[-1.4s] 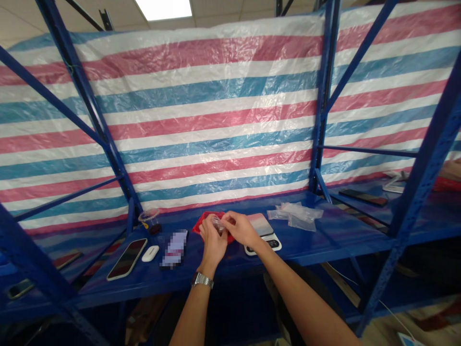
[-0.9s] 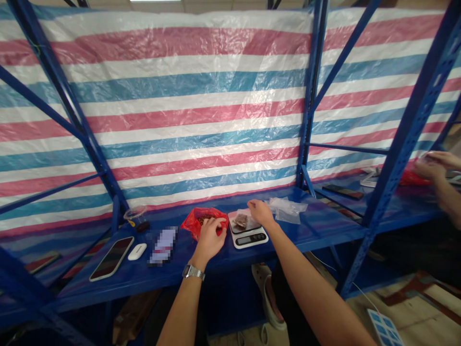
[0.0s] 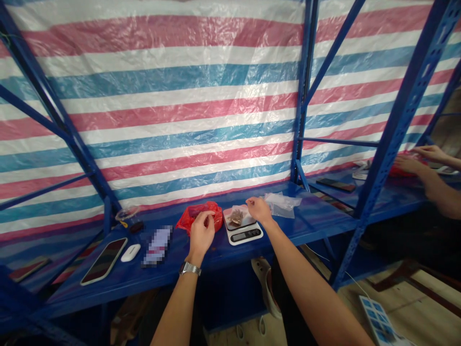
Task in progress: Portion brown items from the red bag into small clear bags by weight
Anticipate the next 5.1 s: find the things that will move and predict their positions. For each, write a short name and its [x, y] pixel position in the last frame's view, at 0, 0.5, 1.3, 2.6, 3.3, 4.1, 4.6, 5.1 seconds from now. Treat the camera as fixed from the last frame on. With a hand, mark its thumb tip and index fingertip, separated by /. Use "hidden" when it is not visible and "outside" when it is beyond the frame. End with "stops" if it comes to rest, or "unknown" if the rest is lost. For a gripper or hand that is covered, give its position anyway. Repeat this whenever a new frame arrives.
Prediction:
small clear zip bag: [237, 217] [236, 217] [220, 220] [220, 218] [231, 205] stops
small clear zip bag: hidden hidden hidden hidden hidden [239, 199] [218, 230] [202, 236]
left hand: [211, 216]/[216, 214] [210, 219]/[217, 219] [217, 211]/[220, 211] [216, 208]/[218, 209] [205, 210]/[205, 208] [220, 215]/[210, 204] [217, 225]/[218, 216] [206, 236]/[211, 230]
right hand: [248, 201]/[246, 202] [244, 205]/[245, 206] [221, 208]/[220, 202] [218, 207]/[217, 199] [232, 194]/[231, 194] [238, 193]/[236, 197] [213, 220]/[208, 228] [205, 222]/[201, 231]

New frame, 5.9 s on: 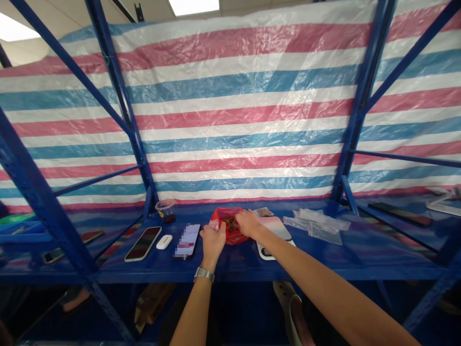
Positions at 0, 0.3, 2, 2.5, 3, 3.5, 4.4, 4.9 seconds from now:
small clear zip bag: [214, 226] [217, 225] hidden [216, 227] [216, 236] [214, 227] [214, 229] [216, 235]
right hand: [240, 225]/[236, 223] [240, 226]/[234, 225] [239, 226]/[222, 224] [239, 226]/[231, 222] [233, 225]/[228, 223] [234, 218]/[228, 216] [232, 222]/[225, 217] [236, 231]/[229, 228]

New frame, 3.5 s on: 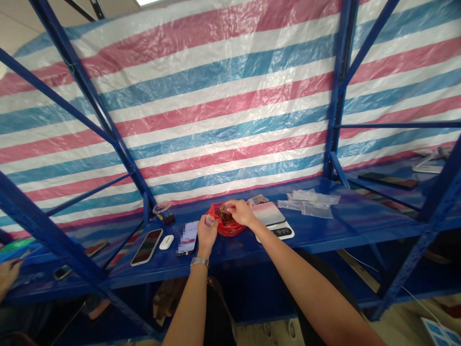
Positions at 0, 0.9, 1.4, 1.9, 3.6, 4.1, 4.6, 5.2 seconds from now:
small clear zip bag: [210, 221] [211, 223] [214, 228] [214, 230] [215, 227] [213, 227] [214, 224] [214, 222]
small clear scoop: [225, 209] [223, 210] [229, 219] [227, 219] [233, 222] [228, 220] [219, 213] [216, 215]
left hand: [218, 220]/[214, 221] [217, 224]/[214, 223] [220, 226]/[218, 225] [216, 225]/[214, 225] [225, 229]/[219, 225] [223, 225]/[220, 226] stops
right hand: [229, 210]/[223, 208] [227, 214]/[220, 211] [233, 221]/[226, 220] [228, 222]/[223, 221] [238, 223]/[230, 223] [229, 221]/[224, 219] [223, 214]/[217, 211] [219, 217]/[211, 215]

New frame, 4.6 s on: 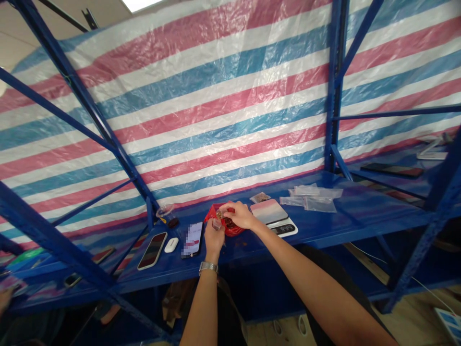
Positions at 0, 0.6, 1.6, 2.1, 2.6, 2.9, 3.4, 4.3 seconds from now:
small clear zip bag: [217, 225] [217, 222] [210, 222] [227, 212] [267, 211] stops
left hand: [223, 226]/[220, 224] [225, 224]/[221, 219] [215, 220]/[209, 217] [237, 216]/[223, 203] [233, 211]/[227, 204] [229, 214]/[230, 210] [232, 215]/[237, 212] [232, 215]/[237, 212]
right hand: [226, 214]/[219, 212] [221, 218]/[213, 216] [220, 217]/[217, 214] [230, 204]/[228, 198] [270, 198]/[267, 193] [276, 190]/[272, 186] [280, 191]/[273, 188] [266, 202]/[267, 200]

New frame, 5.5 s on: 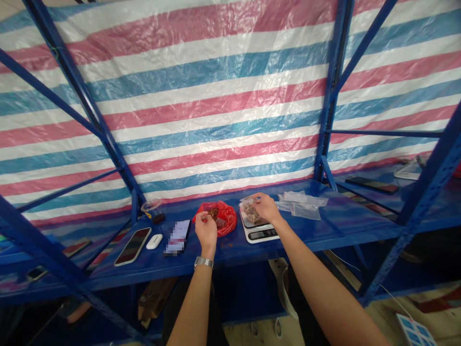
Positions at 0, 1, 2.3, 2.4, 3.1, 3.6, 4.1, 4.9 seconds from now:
small clear zip bag: [249, 210] [215, 216] [256, 215] [256, 215] [256, 215] [256, 215] [257, 214] [224, 213]
left hand: [209, 216]/[209, 213] [220, 215]/[221, 215] [226, 207]/[221, 202] [226, 207]/[221, 202] [227, 210]/[225, 205] [227, 212]/[227, 207] [230, 213]/[232, 209] [225, 205]/[226, 205]
right hand: [254, 205]/[251, 199] [217, 209]/[209, 208] [265, 200]/[261, 202] [267, 198]/[262, 201] [270, 200]/[265, 203] [265, 203]/[261, 205] [259, 206]/[260, 205] [226, 208]/[223, 203]

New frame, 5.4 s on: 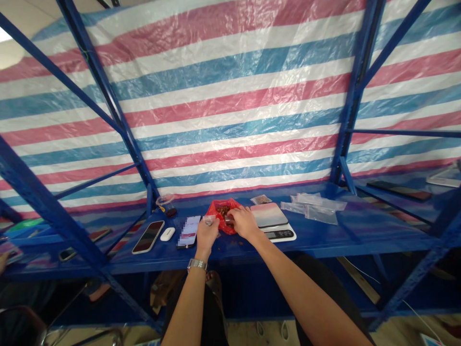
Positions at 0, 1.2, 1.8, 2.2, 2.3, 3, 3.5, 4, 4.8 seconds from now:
small clear zip bag: hidden [217, 219] [221, 217] [219, 217] [219, 217] [224, 216] [230, 212] [241, 206] [266, 215]
small clear scoop: [229, 217] [224, 208] [224, 212] [226, 206] [228, 206] hidden hidden hidden [233, 220]
right hand: [232, 220]/[229, 217] [229, 211]/[224, 206] [229, 213]/[220, 210] [230, 208]/[225, 203] [231, 208]/[227, 203] [228, 212]/[224, 214] [238, 204]/[234, 197] [248, 201]/[247, 192] [278, 201]/[278, 195]

